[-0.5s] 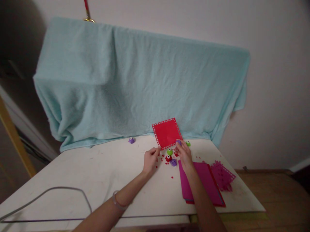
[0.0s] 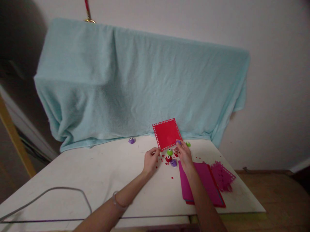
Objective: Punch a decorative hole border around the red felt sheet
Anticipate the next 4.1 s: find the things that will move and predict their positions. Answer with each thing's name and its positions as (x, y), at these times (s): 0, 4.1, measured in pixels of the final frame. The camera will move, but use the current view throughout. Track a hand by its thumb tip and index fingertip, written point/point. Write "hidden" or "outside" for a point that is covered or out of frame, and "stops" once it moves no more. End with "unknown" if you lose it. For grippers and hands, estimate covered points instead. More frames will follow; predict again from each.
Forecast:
red felt sheet: (168, 134) (164, 142)

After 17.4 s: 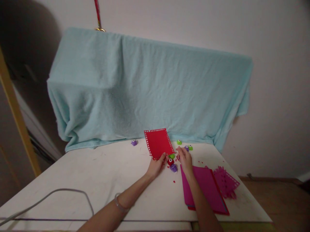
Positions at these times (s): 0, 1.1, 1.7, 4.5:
right hand: (179, 148)/(177, 151) (172, 154)/(173, 152) (172, 155)/(172, 153) (181, 144)/(177, 142)

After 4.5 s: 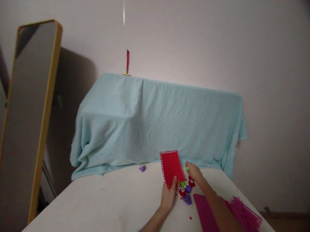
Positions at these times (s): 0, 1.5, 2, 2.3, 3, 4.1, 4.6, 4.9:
red felt sheet: (172, 168) hidden (162, 165) (166, 166) (170, 167) stops
green craft punch: (187, 169) (190, 175) (184, 176) (182, 178) (182, 180) (183, 182) stops
right hand: (190, 170)/(186, 168) (190, 175)/(189, 172) (185, 179)/(183, 174) (183, 182)/(181, 176) (183, 181)/(181, 178) (183, 179)/(181, 180) (183, 179)/(184, 183) (183, 179)/(183, 181)

